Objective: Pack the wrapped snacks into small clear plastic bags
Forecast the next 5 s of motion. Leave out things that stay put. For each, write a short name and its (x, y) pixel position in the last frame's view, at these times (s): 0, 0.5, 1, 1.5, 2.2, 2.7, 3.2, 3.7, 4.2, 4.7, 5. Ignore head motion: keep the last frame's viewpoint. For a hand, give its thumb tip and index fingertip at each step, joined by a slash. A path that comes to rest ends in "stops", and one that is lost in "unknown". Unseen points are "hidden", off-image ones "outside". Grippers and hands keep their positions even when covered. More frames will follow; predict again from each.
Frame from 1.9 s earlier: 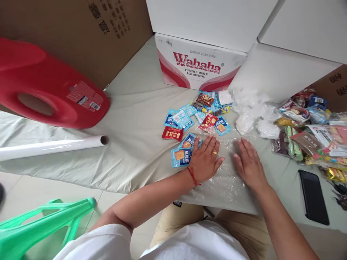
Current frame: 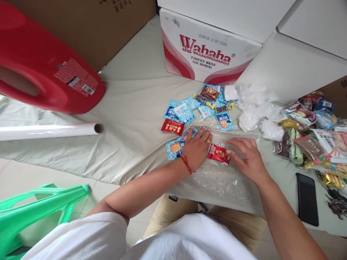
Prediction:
red snack packet: (219, 154) (215, 152) (211, 154) (211, 154) (211, 154) (211, 154) (211, 154) hidden hidden hidden hidden
red snack packet with gold lettering: (172, 127) (172, 127) (170, 123) (234, 150) (221, 153) (223, 152) (220, 154) (220, 154) (220, 153) (215, 152) (219, 155)
blue snack packet: (175, 149) (175, 149) (175, 149) (175, 149) (175, 149) (175, 149) (175, 149) (175, 149) (175, 149) (175, 149) (183, 150)
clear plastic film sheet: (227, 172) (227, 172) (227, 172) (227, 172) (227, 172) (227, 172) (227, 172) (227, 172) (221, 165) (219, 173) (217, 173)
right hand: (225, 151)/(224, 142) (219, 150)/(217, 141) (173, 125)/(168, 119) (236, 140)/(235, 143) (223, 159)/(220, 147) (229, 148)/(227, 144) (218, 160)/(216, 146) (220, 156)/(219, 140) (223, 129)/(220, 129) (227, 162)/(216, 154) (223, 176)/(217, 165)

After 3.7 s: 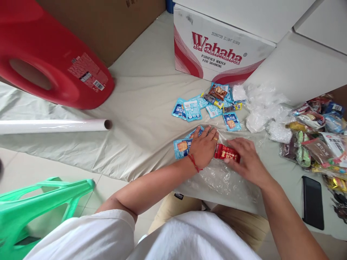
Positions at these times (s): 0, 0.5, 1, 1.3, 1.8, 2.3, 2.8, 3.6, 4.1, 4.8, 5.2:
red snack packet with gold lettering: (227, 154) (227, 153) (222, 152) (225, 155) (226, 154) (227, 155) (227, 153) (228, 150) (221, 150) (223, 152) (216, 154)
blue snack packet: (182, 148) (182, 148) (182, 148) (191, 148) (189, 151) stops
clear plastic film sheet: (228, 172) (230, 166) (223, 169) (218, 168) (225, 170) (225, 167) (230, 167) (224, 160) (221, 152) (226, 152) (220, 152)
left hand: (213, 141)/(219, 135) (210, 138)/(212, 118) (204, 141)/(215, 138) (181, 147)/(189, 152) (219, 170)/(229, 166) (218, 165)/(223, 167) (229, 170)/(227, 172) (224, 157)/(227, 160) (216, 177)/(235, 177) (202, 152)/(204, 142) (205, 156)/(206, 156)
right hand: (228, 156)/(227, 140) (231, 129)/(228, 128) (236, 162)/(224, 154) (230, 176)/(224, 165) (233, 192)/(229, 180) (251, 162)/(244, 159) (235, 190)/(234, 179) (242, 146)/(237, 145) (232, 142)/(229, 145) (250, 141)/(246, 139) (225, 162)/(217, 155)

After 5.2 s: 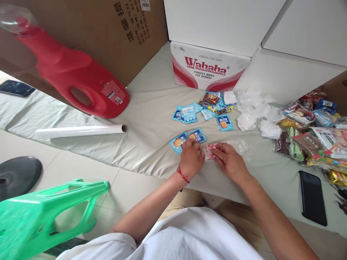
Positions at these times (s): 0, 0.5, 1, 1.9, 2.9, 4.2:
red snack packet with gold lettering: (211, 151) (219, 150) (224, 151) (221, 149) (240, 153) (233, 144)
clear plastic film sheet: (216, 150) (223, 150) (227, 151) (221, 150) (240, 153) (233, 144)
left hand: (200, 152)/(201, 151) (215, 151)/(223, 151) (220, 154)/(214, 144) (221, 155)/(219, 148) (247, 164)/(237, 154) (233, 143)/(228, 136)
right hand: (216, 155)/(210, 150) (223, 154)/(221, 140) (237, 149)/(241, 148) (224, 156)/(218, 152) (241, 160)/(238, 160) (232, 148)/(233, 140)

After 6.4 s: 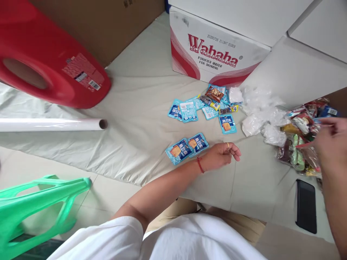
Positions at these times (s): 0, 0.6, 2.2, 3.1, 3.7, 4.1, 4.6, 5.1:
blue snack packet: (178, 151) (179, 149) (202, 110) stops
blue snack packet: (197, 143) (196, 145) (234, 98) stops
small folded plastic film: (235, 95) (235, 95) (245, 89) (219, 123) (228, 136) (281, 98) stops
crumpled clear plastic film: (253, 125) (253, 125) (253, 125) (251, 132) (234, 145) (263, 135) (233, 137) (226, 139)
left hand: (237, 163)/(241, 160) (182, 156)/(181, 141) (219, 134)/(224, 136) (221, 117)/(211, 116) (226, 121)/(227, 122) (228, 122)/(228, 125) (234, 133)/(226, 137) (235, 133)/(221, 133)

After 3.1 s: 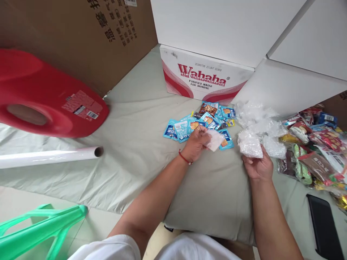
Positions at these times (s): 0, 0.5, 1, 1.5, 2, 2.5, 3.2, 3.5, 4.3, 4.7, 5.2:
small folded plastic film: (215, 139) (226, 151) (273, 111) stops
crumpled clear plastic film: (250, 144) (233, 162) (261, 149) (231, 153) (224, 155) (229, 145) (232, 147) (229, 145) (227, 153) (227, 153) (230, 151)
left hand: (215, 135)/(206, 133) (220, 141)/(222, 139) (222, 141)/(224, 142) (229, 153)/(223, 154) (231, 152)/(217, 151) (215, 137)/(208, 141) (237, 171)/(233, 169) (232, 156)/(228, 148) (217, 136)/(218, 142) (215, 136)/(215, 143) (215, 135)/(211, 144)
right hand: (258, 146)/(256, 145) (236, 156)/(235, 156) (266, 147)/(267, 146) (240, 153)/(239, 156) (236, 160)/(240, 153) (244, 156)/(247, 155) (236, 155)/(235, 153) (230, 157)/(230, 153) (246, 159)/(245, 158) (245, 153)/(243, 154) (252, 153)/(250, 154)

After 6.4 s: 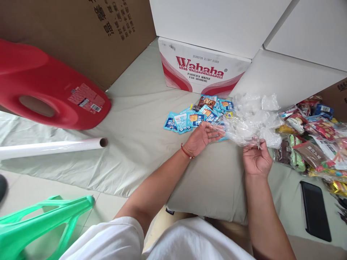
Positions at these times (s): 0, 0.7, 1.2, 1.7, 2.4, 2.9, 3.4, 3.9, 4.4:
crumpled clear plastic film: (240, 132) (220, 134) (223, 133) (225, 136) (219, 141) (207, 143) (208, 142) (208, 144) (208, 138)
left hand: (207, 123)/(212, 130) (201, 115)/(199, 123) (197, 115)/(195, 120) (206, 119)/(197, 122) (213, 134)/(211, 127) (209, 132)/(209, 126) (209, 129)/(206, 128) (211, 129)/(207, 130) (203, 116)/(198, 122)
right hand: (263, 141)/(263, 142) (253, 142)/(253, 142) (258, 144)/(258, 143) (263, 143)/(262, 144) (240, 133)/(243, 127) (209, 126)/(208, 124) (209, 129)/(208, 127) (211, 132)/(210, 131) (218, 139)/(215, 137)

